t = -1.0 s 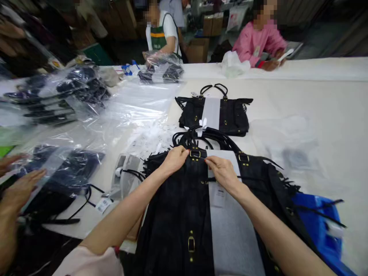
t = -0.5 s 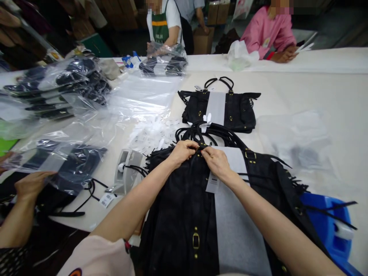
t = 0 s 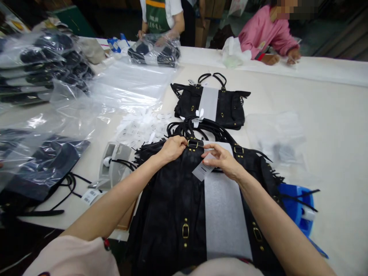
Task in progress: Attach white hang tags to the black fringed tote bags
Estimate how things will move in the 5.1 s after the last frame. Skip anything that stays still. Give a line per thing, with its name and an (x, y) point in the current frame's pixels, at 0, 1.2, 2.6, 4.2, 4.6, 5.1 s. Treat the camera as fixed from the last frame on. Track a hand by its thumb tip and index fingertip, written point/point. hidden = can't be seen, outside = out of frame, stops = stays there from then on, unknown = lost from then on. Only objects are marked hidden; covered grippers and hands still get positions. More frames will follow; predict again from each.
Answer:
grey hang tag: (203, 169) (205, 159) (203, 160) (206, 157) (203, 153) (196, 154)
left hand: (183, 146)/(187, 147) (189, 149)/(188, 153) (194, 151)/(195, 154) (194, 155)/(194, 155) (199, 142)/(197, 136) (226, 140)/(222, 137)
right hand: (204, 161)/(205, 148) (208, 154)/(204, 153) (197, 151)/(199, 151) (215, 158)/(216, 149) (220, 164)/(216, 163) (203, 161)/(201, 160)

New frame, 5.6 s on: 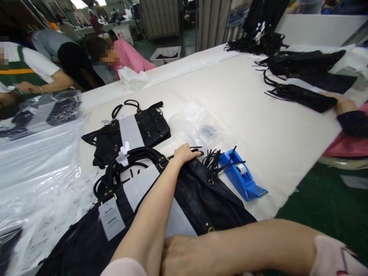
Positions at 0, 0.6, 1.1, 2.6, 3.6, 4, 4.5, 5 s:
grey hang tag: (112, 219) (112, 219) (112, 219) (112, 219) (112, 219) (112, 219) (106, 216) (95, 235)
white barcode hang tag: hidden hidden (195, 162) (184, 153) (103, 218) (100, 219) (105, 218) (103, 222)
left hand: (201, 155)/(190, 150) (200, 175)/(193, 174) (201, 175)/(192, 175) (177, 155)/(171, 141) (90, 227)/(95, 225) (99, 224)/(98, 216) (115, 222)/(101, 211) (104, 233)/(96, 226)
right hand: (152, 251)/(155, 245) (194, 147)/(191, 148) (195, 167)/(197, 161) (191, 150)/(194, 152) (107, 221)/(103, 196) (89, 210)/(104, 209) (96, 213)/(110, 210) (85, 215)/(101, 211)

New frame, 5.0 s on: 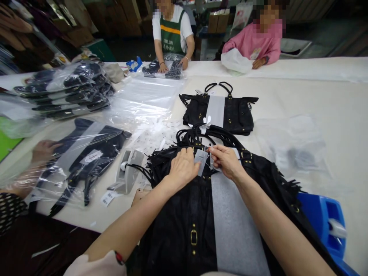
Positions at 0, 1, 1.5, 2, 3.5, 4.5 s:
grey hang tag: (200, 162) (192, 181) stops
white barcode hang tag: (212, 159) (214, 165) (215, 155) (216, 152) (223, 159) (231, 172)
left hand: (199, 165)/(194, 157) (195, 181)/(193, 158) (209, 152)/(207, 152) (201, 145)/(198, 145) (214, 159)/(223, 160) (205, 147)/(203, 148)
right hand: (209, 147)/(210, 151) (212, 150)/(212, 153) (217, 154)/(216, 144) (218, 157)/(216, 151) (230, 166)/(224, 164) (238, 175)/(231, 175)

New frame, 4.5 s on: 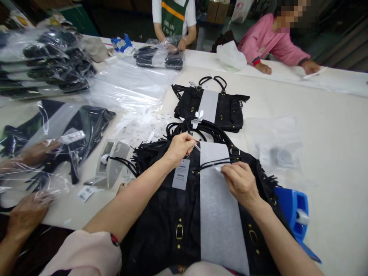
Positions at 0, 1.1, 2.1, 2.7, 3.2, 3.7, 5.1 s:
white barcode hang tag: (220, 169) (203, 156) (216, 165) (204, 162) (201, 159) (200, 158) (186, 157)
left hand: (196, 143)/(194, 144) (183, 142)/(185, 142) (183, 142)/(184, 139) (179, 136)/(179, 133) (177, 137)/(178, 131) (180, 138)/(180, 138) (179, 170)/(181, 166)
right hand: (226, 172)/(220, 172) (196, 150)/(195, 154) (189, 143)/(187, 144) (183, 140)/(182, 142) (183, 138)/(182, 141) (185, 136)/(184, 138) (186, 158)/(189, 155)

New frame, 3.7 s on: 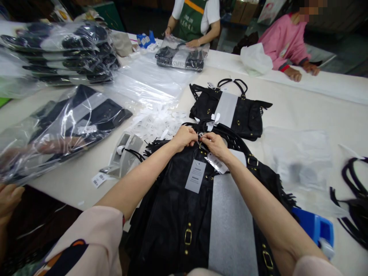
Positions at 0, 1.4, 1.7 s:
white barcode hang tag: (217, 163) (203, 160) (202, 158)
left hand: (197, 139)/(198, 139) (198, 174)/(199, 170) (205, 183)/(208, 171)
right hand: (203, 138)/(201, 140) (203, 161)/(206, 158) (202, 157)/(208, 156)

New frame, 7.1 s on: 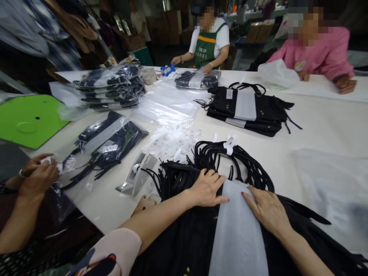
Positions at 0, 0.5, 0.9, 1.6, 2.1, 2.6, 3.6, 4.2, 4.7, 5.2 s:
white hang tag: hidden hidden hidden (187, 127) (209, 144) (221, 169) (228, 182) (235, 187) (229, 210) (237, 210)
left hand: (231, 201)/(227, 178) (184, 142)/(184, 141) (192, 142)/(190, 141) (186, 125)/(181, 126) (205, 149)/(204, 148) (213, 173)/(212, 176) (216, 169)/(214, 170) (199, 171)/(203, 174) (211, 187)/(211, 190) (215, 189)/(216, 188)
right hand: (246, 195)/(247, 187) (231, 199)/(236, 183) (232, 198)/(237, 183) (232, 197)/(237, 183) (204, 150)/(201, 148) (223, 180)/(221, 169) (227, 185)/(225, 185) (241, 191)/(237, 192) (219, 205)/(226, 204) (232, 201)/(236, 197)

